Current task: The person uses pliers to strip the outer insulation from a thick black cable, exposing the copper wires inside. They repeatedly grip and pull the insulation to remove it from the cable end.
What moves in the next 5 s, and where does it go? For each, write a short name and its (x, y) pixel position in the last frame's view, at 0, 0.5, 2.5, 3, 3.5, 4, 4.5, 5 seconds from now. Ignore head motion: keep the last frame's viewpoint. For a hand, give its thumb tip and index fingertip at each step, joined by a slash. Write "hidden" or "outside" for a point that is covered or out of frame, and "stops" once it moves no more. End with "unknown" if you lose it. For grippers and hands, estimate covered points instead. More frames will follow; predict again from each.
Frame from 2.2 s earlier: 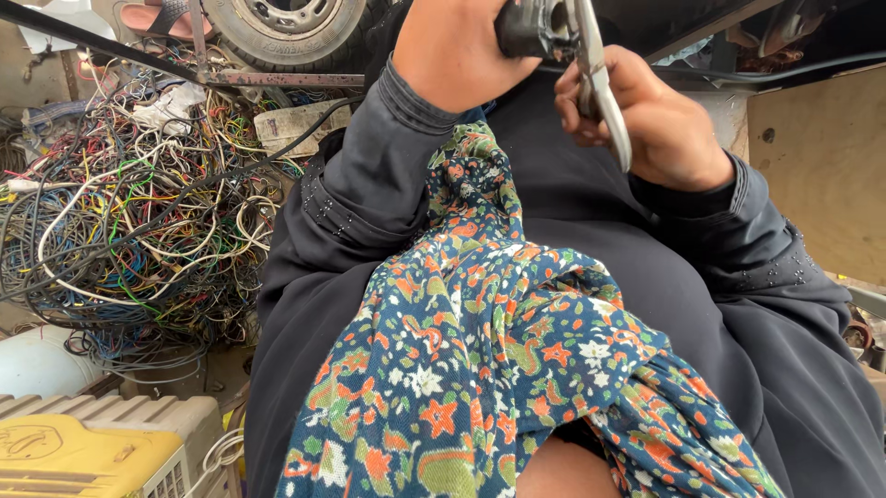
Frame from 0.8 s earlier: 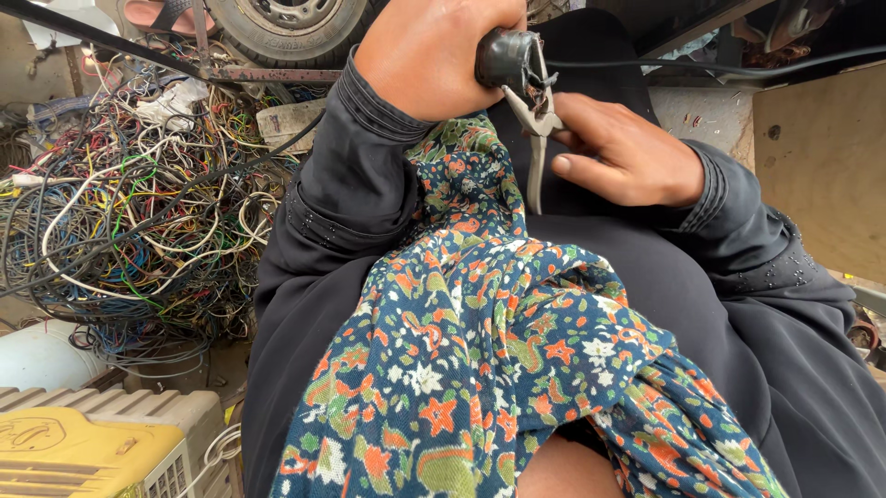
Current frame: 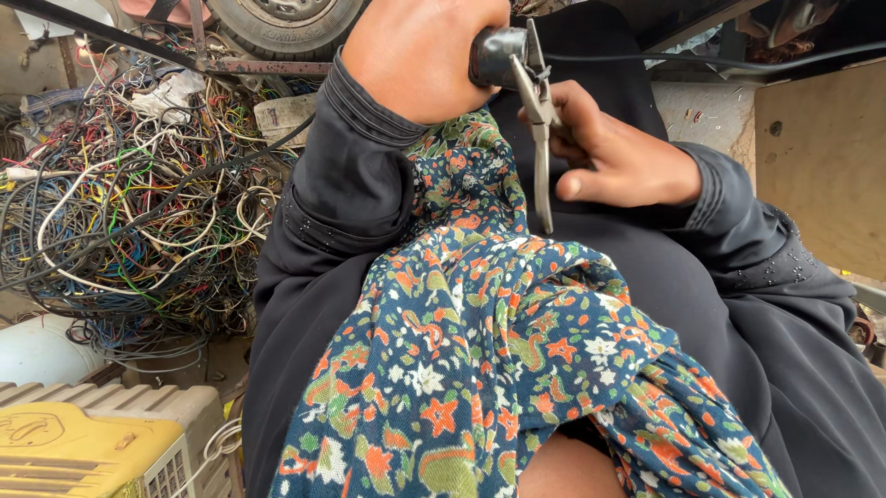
thick black cable piece: (500, 57) hidden hidden hidden hidden (498, 76) (519, 48) (555, 38)
metal pliers: (540, 113) (552, 99) (587, 148) (651, 71) (577, 89) (544, 118) (574, 68) (610, 76)
right hand: (553, 193)/(529, 116) (540, 182)/(535, 105) (596, 210)/(592, 218) (624, 138)/(604, 81) (568, 176)/(574, 84) (543, 210)/(537, 104) (582, 104)/(584, 49) (580, 125)/(568, 130)

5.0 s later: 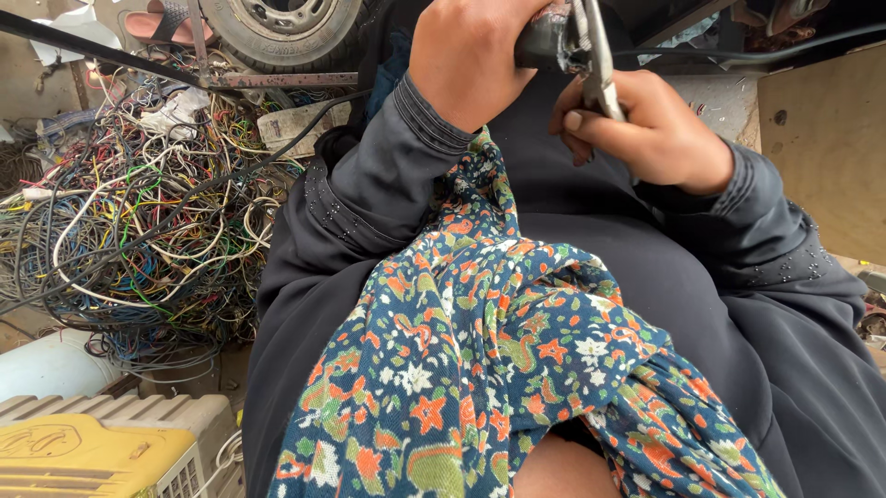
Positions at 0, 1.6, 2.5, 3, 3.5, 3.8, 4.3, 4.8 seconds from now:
thick black cable piece: (544, 37) (532, 21) hidden hidden outside outside (535, 27) (544, 21)
metal pliers: (601, 72) (594, 51) (574, 58) (531, 108) (689, 18) (672, 38) (648, 50) (634, 30)
left hand: (540, 51)/outside (531, 24)/outside unknown
right hand: (572, 123)/(562, 128) (568, 85)/(572, 59) (566, 89)/(555, 107) (553, 133)/(545, 176) (633, 57)/outside (675, 81)/(684, 11) (603, 91)/(664, 25) (625, 62)/(653, 5)

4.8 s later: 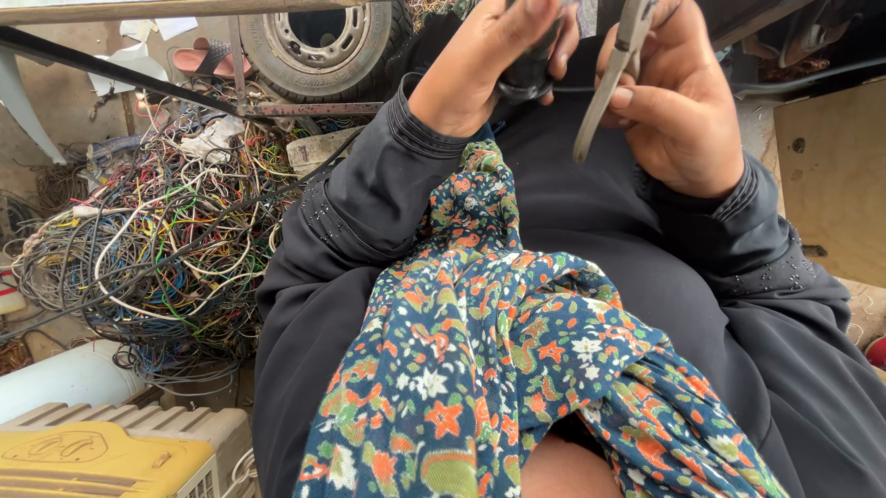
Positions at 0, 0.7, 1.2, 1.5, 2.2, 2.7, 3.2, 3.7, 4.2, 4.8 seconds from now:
thick black cable piece: (533, 55) (585, 8) (584, 14) (578, 42) (572, 54) (579, 75) (571, 83) (563, 74) (554, 63) (530, 47)
metal pliers: (619, 62) (627, 52) (646, 33) (647, 40) (671, 72) (639, 77) (630, 81) (665, 66) (621, 72) (615, 67)
left hand: (548, 4)/(568, 31) (600, 58)/outside (593, 68)/outside (594, 107)/outside (609, 102)/(601, 43) (594, 98)/(607, 40) (579, 71)/(621, 8) unknown
right hand: (611, 90)/(635, 40) (615, 95)/(645, 31) (596, 103)/(640, 42) (636, 68)/(662, 30) (666, 84)/(669, 60) (656, 85)/(658, 33) (636, 85)/(637, 60) (619, 114)/(626, 12) (617, 150)/(586, 30) (610, 110)/(619, 76)

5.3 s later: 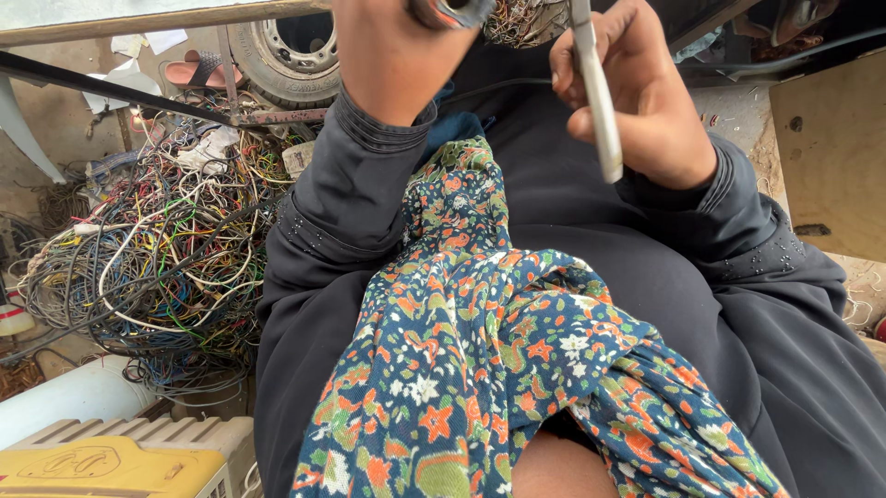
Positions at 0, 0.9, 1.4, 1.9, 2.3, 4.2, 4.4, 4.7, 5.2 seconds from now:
thick black cable piece: (451, 11) (508, 75) (505, 58) (515, 52) (562, 71) hidden hidden hidden hidden
metal pliers: (590, 66) (562, 98) (578, 67) (583, 64) (625, 58) (578, 83) (581, 80) (590, 55) (582, 51)
left hand: (488, 6)/(448, 11) (528, 57)/(553, 3) (514, 39)/outside (507, 45)/(513, 2) (584, 104)/(597, 24) unknown
right hand: (569, 130)/(600, 63) (552, 188)/(603, 97) (580, 114)/(603, 68) (560, 91)/(617, 60) (603, 60)/(659, 48) (569, 161)/(603, 70) (554, 140)/(600, 64) (580, 80)/(608, 41) (578, 79)/(570, 66)

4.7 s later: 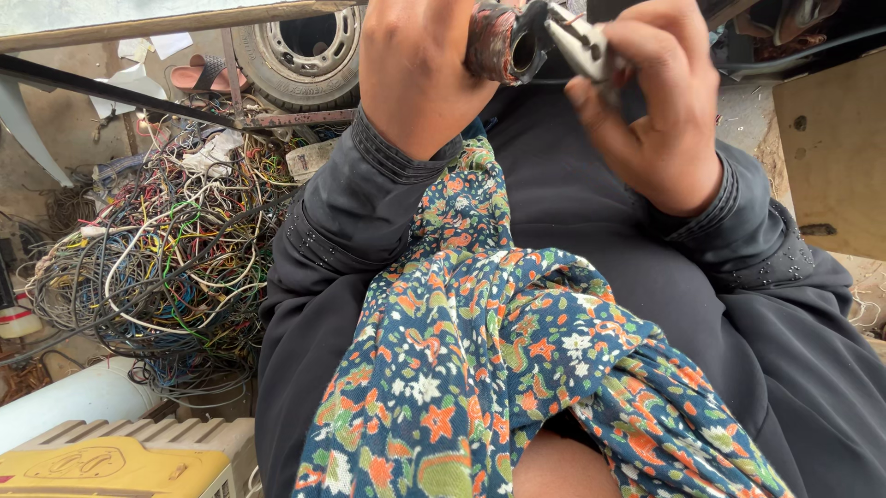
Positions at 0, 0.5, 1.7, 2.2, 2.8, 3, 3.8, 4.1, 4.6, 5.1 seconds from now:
thick black cable piece: hidden hidden (530, 46) (578, 101) (533, 81) (510, 67) (491, 54) (496, 61) (480, 62) (490, 62)
metal pliers: (587, 53) (580, 49) (602, 62) (638, 95) (656, 60) (638, 52) (606, 96) (584, 110) (574, 120) (605, 90)
right hand: (577, 78)/(605, 39) (576, 77)/(568, 64) (586, 99)/(582, 97) (620, 82)/(631, 58) (588, 105)/(653, 11) (624, 138)/(615, 47) (614, 125)/(566, 99) (602, 120)/(566, 80) (579, 145)/(571, 94) (612, 117)/(597, 78)

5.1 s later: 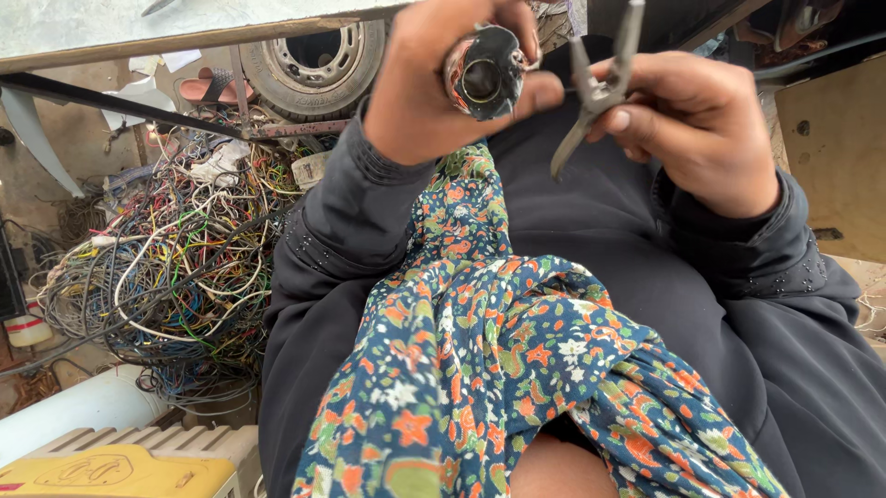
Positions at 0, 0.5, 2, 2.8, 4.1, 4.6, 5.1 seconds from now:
thick black cable piece: (483, 72) (474, 49) (488, 61) (478, 65) (514, 69) (513, 60) (477, 48)
metal pliers: (598, 97) (557, 69) (569, 113) (568, 73) (592, 85) (590, 114) (567, 101)
left hand: (558, 97)/(531, 35) (557, 62)/(534, 34) (546, 127)/(542, 39) (479, 91)/(490, 26) (510, 30)/outside (545, 52)/(567, 6) (511, 50)/(498, 3)
right hand: (606, 123)/(591, 85) (584, 90)/(606, 72) (561, 222)/(568, 122) (576, 115)/(587, 67) (569, 113)/(599, 83) (582, 164)/(581, 168) (590, 153)/(571, 85)

